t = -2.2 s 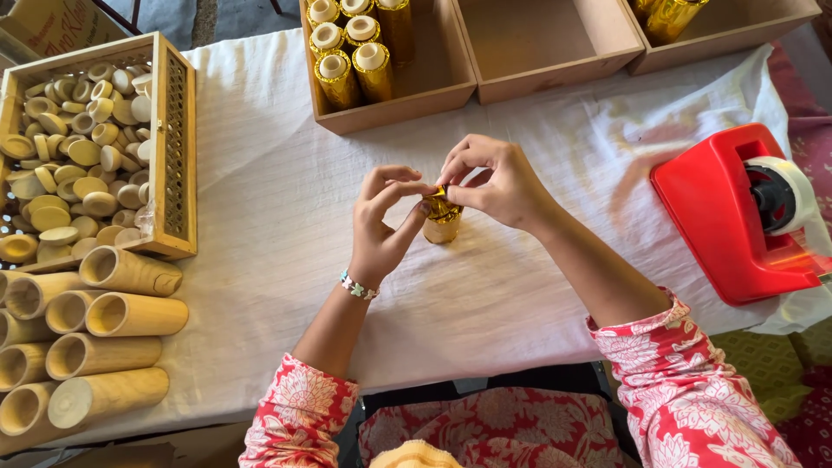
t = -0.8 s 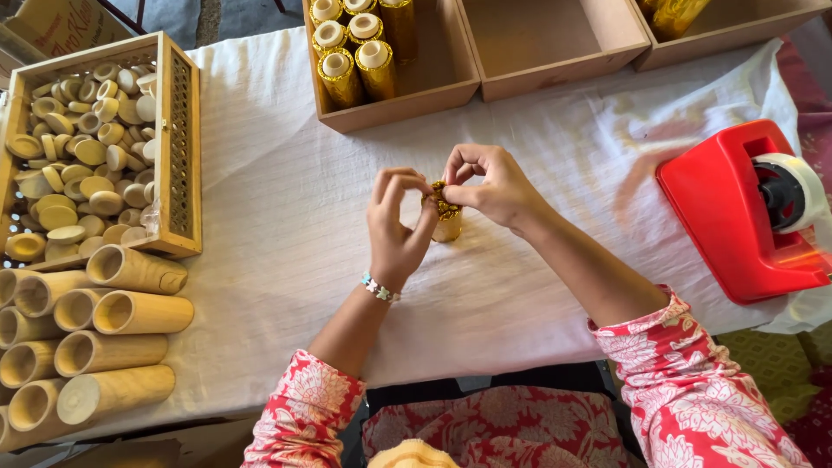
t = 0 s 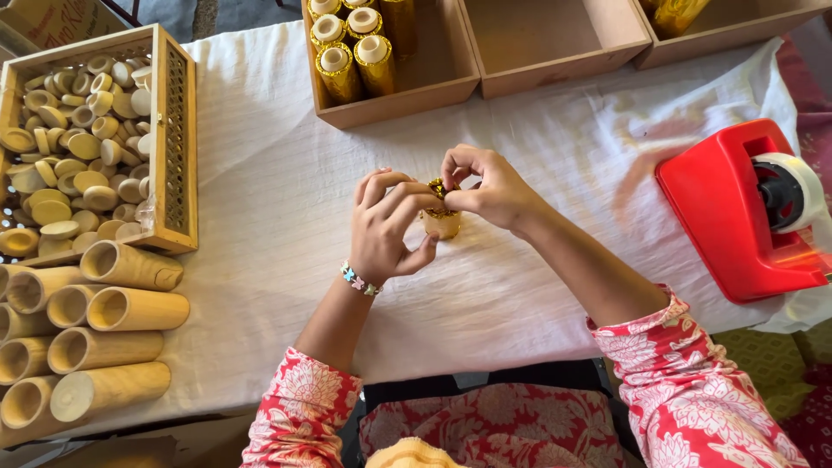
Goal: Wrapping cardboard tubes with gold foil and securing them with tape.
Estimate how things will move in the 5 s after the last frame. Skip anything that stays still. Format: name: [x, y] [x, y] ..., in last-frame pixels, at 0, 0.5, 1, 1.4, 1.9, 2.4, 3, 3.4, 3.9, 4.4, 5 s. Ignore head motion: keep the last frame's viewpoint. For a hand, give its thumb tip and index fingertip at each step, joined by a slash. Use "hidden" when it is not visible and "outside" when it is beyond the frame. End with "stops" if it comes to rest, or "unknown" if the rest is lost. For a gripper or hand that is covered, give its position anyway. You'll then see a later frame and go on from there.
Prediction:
left hand: [439, 231]/[438, 204] [424, 204]/[430, 193] [425, 204]/[424, 181] [437, 224]/[436, 173] [423, 202]/[435, 179] [430, 205]/[437, 182] [459, 232]/[449, 186] [451, 244]/[437, 191] [439, 241]/[433, 195] [440, 253]/[431, 191] [178, 183]/[107, 181]
right hand: [450, 199]/[452, 189] [454, 184]/[453, 184] [458, 222]/[440, 205] [447, 228]/[438, 214] [463, 215]/[447, 199] [450, 217]/[447, 208] [454, 208]/[454, 201] [462, 199]/[440, 179] [451, 203]/[439, 194] [433, 221]/[436, 197] [414, 232]/[443, 202]

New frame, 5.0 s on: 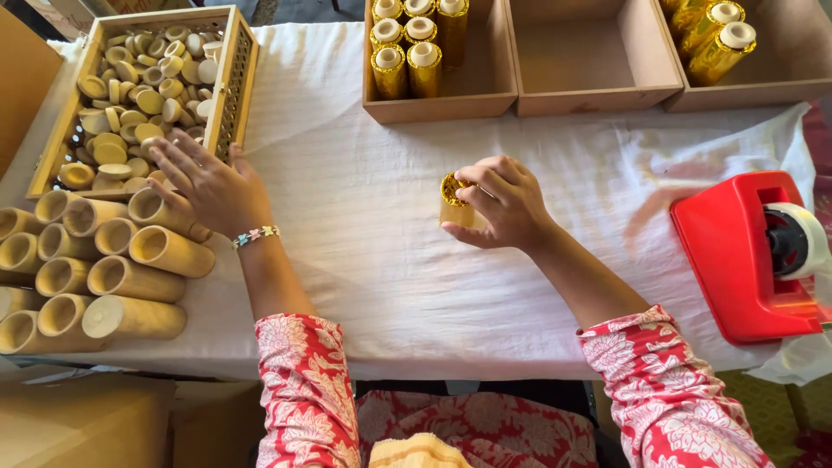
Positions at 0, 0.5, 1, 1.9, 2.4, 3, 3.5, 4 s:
small round wooden cap: hidden hidden hidden hidden hidden hidden [188, 98] [430, 146]
left hand: [231, 147]/[172, 132] [210, 124]/[177, 124] [187, 141]/[169, 136] [187, 133]/[163, 157] [186, 124]/[175, 144] [182, 115]/[171, 97] [184, 97]/[172, 89] [424, 140]/[426, 132]
right hand: [439, 223]/[470, 199] [443, 215]/[470, 194] [453, 202]/[474, 191] [453, 198]/[472, 186] [450, 202]/[469, 189] stops

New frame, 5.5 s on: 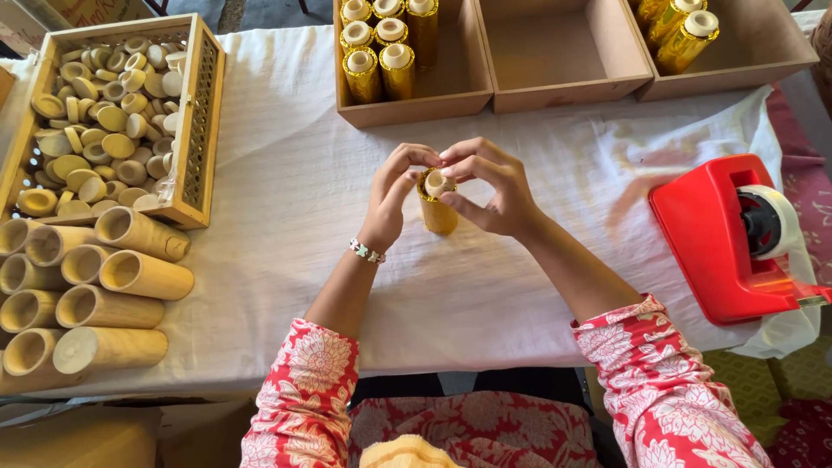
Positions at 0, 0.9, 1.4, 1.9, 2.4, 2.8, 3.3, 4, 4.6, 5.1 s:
left hand: [415, 176]/[433, 168] [468, 226]/[464, 191] [469, 228]/[466, 195] [467, 226]/[466, 186] [469, 227]/[468, 191] [466, 227]/[462, 195] [462, 226]/[457, 199] [465, 228]/[466, 189] [451, 250]/[446, 182] [399, 157]/[412, 156]
right hand: [441, 195]/[448, 174] [436, 198]/[453, 188] [435, 192]/[453, 193] [451, 196]/[457, 196] [447, 197]/[442, 190] [439, 199]/[437, 192] [433, 195]/[435, 189] [445, 188]/[441, 187] [466, 220]/[442, 173] [458, 231]/[440, 191]

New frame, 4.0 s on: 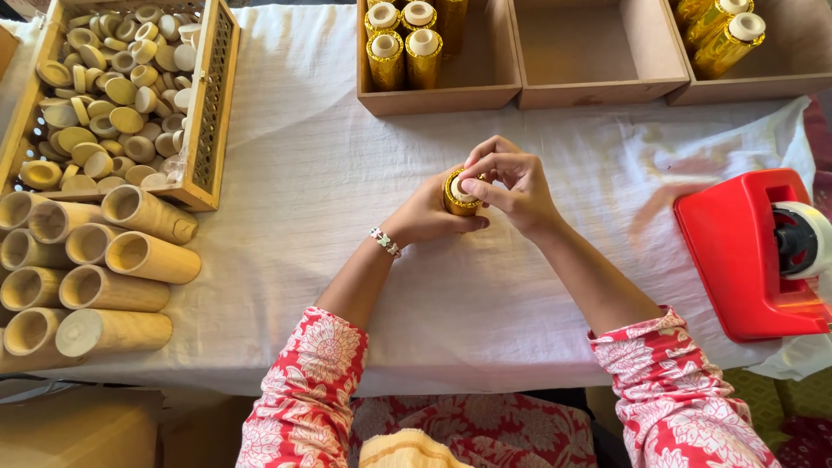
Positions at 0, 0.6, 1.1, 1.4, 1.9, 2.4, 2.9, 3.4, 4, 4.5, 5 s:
gold foil-wrapped tube: [462, 196] [464, 205] [473, 197] [496, 114] [475, 50] [462, 47] [461, 40] stops
small round wooden cap: [464, 187] [468, 191] [480, 183] [522, 92] [476, 29] [462, 23] [463, 12] stops
left hand: [485, 225]/[488, 185] [469, 247]/[468, 177] [422, 149]/[434, 148] [420, 139]/[438, 151] [432, 144]/[441, 146] [435, 145]/[443, 147] [436, 145]/[443, 149] [429, 139]/[440, 146] [425, 139]/[426, 132] [207, 182]/[98, 174] [195, 231]/[148, 180]
right hand: [469, 183]/[464, 182] [488, 217]/[465, 167] [477, 227]/[461, 186] [491, 147]/[496, 103] [470, 76]/[492, 43] [483, 82]/[479, 69] [482, 69]/[486, 69] [441, 230]/[453, 173] [438, 268]/[448, 182] [437, 264]/[448, 189] [440, 262]/[451, 191]

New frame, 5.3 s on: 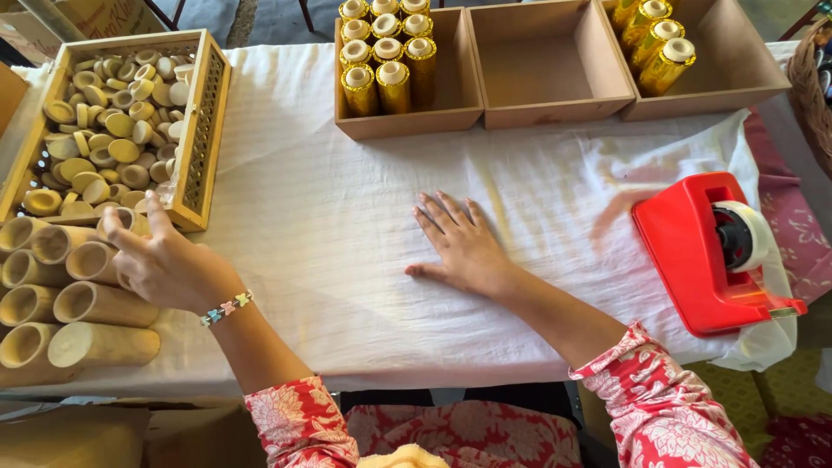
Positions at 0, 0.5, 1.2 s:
bare tan tube: [146, 270] [384, 211] [421, 233]
left hand: [163, 243]/[149, 201] [357, 198]/[319, 151] [336, 187]/[335, 182]
right hand: [407, 272]/[416, 209] [409, 260]/[426, 183] [416, 257]/[417, 213]

